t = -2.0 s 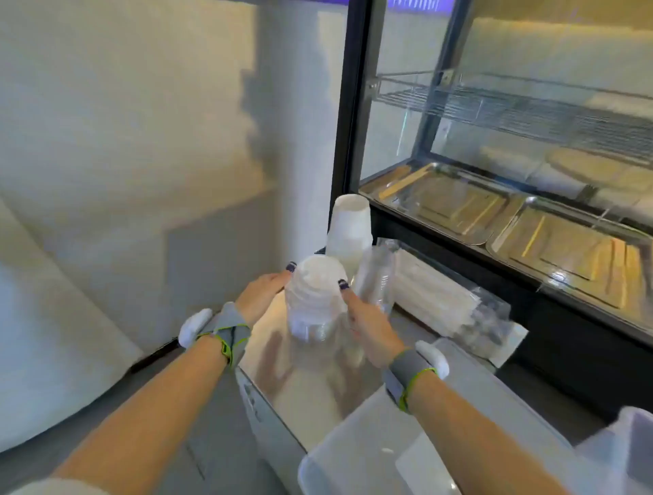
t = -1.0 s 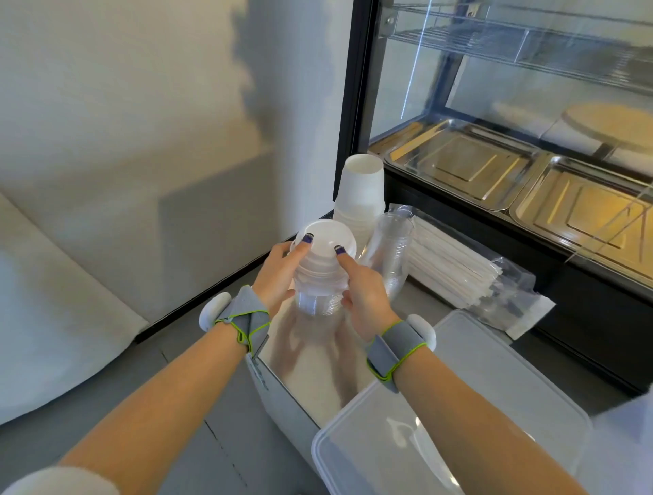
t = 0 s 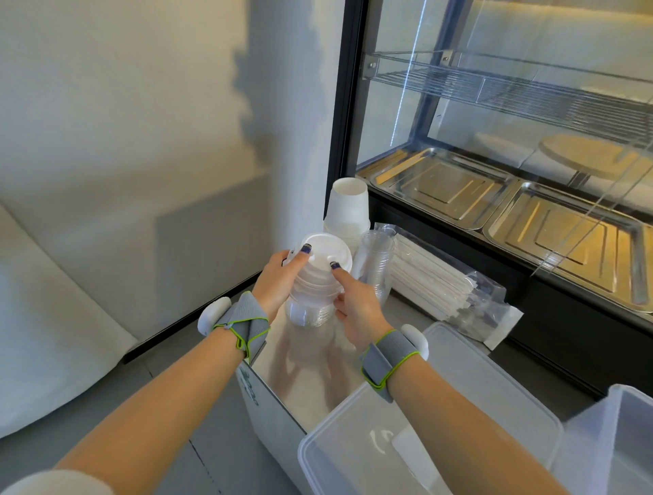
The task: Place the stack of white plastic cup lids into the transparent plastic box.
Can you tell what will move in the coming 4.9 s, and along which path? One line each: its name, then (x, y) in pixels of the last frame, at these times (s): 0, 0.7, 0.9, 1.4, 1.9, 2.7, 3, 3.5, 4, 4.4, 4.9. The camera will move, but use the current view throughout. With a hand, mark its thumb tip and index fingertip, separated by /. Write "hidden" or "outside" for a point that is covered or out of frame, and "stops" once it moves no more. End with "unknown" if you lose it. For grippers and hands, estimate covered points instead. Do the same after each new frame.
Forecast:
stack of white plastic cup lids: (320, 265) (330, 247) (349, 229) (521, 264) outside outside outside outside outside outside outside
left hand: (306, 245)/(301, 249) (317, 219)/(309, 224) (338, 201)/(333, 208) (521, 237)/(496, 236) outside outside outside outside outside outside outside
right hand: (325, 265)/(327, 280) (342, 244)/(336, 259) (363, 231)/(359, 244) (546, 275)/(534, 290) outside outside outside outside outside outside outside

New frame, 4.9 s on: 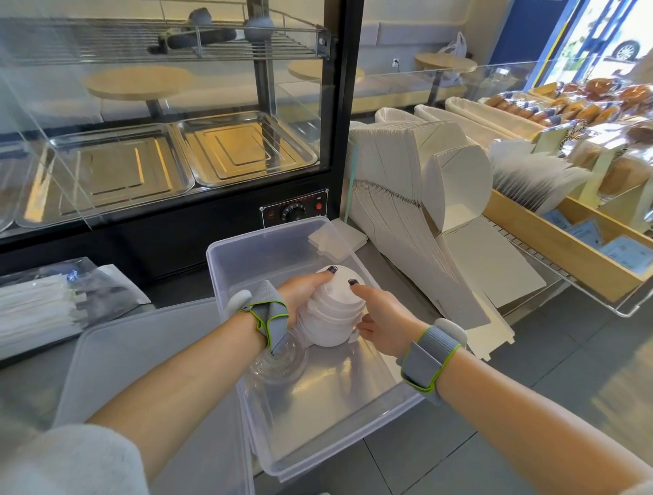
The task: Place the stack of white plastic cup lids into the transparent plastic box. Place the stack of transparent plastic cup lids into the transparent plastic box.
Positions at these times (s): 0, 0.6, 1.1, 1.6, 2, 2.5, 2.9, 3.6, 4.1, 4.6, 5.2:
stack of transparent plastic cup lids: outside outside outside outside outside outside outside outside (41, 347) (248, 295) (280, 307)
left hand: (334, 270)/(334, 287) (310, 256)/(302, 262) (110, 276)/(124, 272) outside outside outside outside outside (33, 368)/(31, 356) (251, 317)/(247, 322) (301, 324)/(305, 327)
right hand: (345, 281)/(348, 290) (348, 257)/(371, 287) (165, 260)/(181, 268) outside outside outside outside outside (81, 322)/(76, 308) (254, 273)/(242, 270) (272, 290)/(256, 295)

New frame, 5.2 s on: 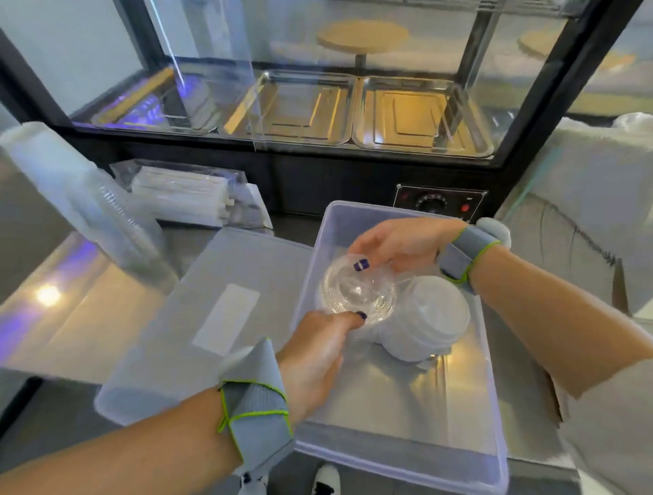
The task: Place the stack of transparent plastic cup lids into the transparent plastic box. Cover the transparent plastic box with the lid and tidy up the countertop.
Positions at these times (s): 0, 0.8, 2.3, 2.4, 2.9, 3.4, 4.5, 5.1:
stack of transparent plastic cup lids: (358, 291) (345, 317) stops
translucent box lid with label: (219, 325) (219, 325) (219, 325) (219, 325) (219, 325) (219, 325) (232, 335) (225, 330)
left hand: (369, 319)/(371, 325) (347, 332)/(346, 328) (343, 350)/(342, 324) (342, 350)/(346, 322) (335, 352)/(341, 352) (200, 311)/(212, 303) (218, 294)/(181, 271) (206, 273)/(193, 268)
right hand: (362, 270)/(345, 266) (341, 295)/(323, 294) (353, 301)/(329, 297) (351, 299)/(330, 296) (341, 249)/(338, 247) (272, 223)/(278, 222) (258, 271)/(261, 224) (249, 260)/(265, 227)

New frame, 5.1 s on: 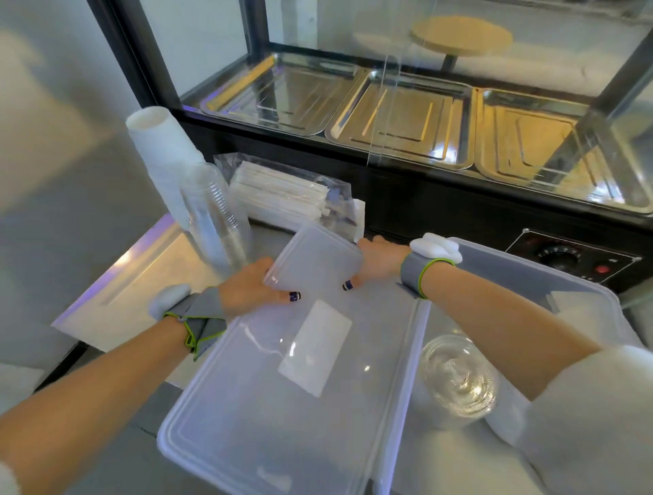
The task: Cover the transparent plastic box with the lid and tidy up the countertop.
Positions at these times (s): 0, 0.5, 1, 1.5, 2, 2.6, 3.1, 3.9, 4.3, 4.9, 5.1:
translucent box lid with label: (309, 357) (318, 360) (390, 352) (427, 366) (438, 359) (521, 374) (512, 400) (495, 396) (465, 352) (458, 353) (454, 354)
left hand: (304, 296)/(286, 285) (313, 287)/(325, 266) (434, 312)/(435, 291) (432, 249)/(450, 272) (384, 254)/(400, 276) (440, 227)/(445, 261) (461, 261)/(419, 281) (435, 276)/(403, 289) (418, 247)/(402, 274) (424, 198)/(416, 230) (416, 196)/(399, 215)
right hand: (342, 285)/(357, 247) (311, 217)/(328, 246) (403, 230)/(405, 226) (470, 246)/(471, 242) (544, 249)/(538, 246) outside/(637, 287) outside/(640, 349) (626, 334)/(618, 345) (586, 300)/(581, 310) (567, 234)/(559, 256) (562, 244)/(546, 259)

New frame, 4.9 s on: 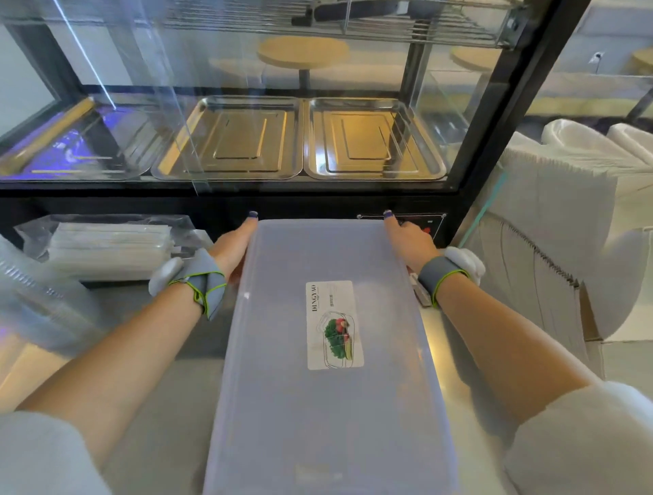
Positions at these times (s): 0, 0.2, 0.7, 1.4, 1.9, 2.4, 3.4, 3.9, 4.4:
translucent box lid with label: (330, 347) (331, 349) (330, 346) (329, 342) (329, 343) (323, 339) (314, 325) (312, 332) (312, 334)
transparent plastic box: (330, 367) (330, 367) (330, 367) (330, 367) (330, 367) (324, 360) (315, 350) (314, 355) (314, 357)
left hand: (256, 212)/(266, 243) (255, 211)/(254, 232) (259, 207)/(254, 238) (258, 211)/(248, 230) (257, 211)/(253, 232) (239, 256)/(236, 278) (228, 292)/(220, 310) (214, 348)/(211, 364) (210, 352)/(211, 361)
right hand: (385, 211)/(394, 229) (388, 219)/(387, 235) (388, 213)/(380, 229) (380, 213)/(380, 231) (381, 211)/(377, 227) (383, 242)/(383, 261) (386, 279)/(397, 291) (395, 340)/(408, 365) (398, 340)/(411, 368)

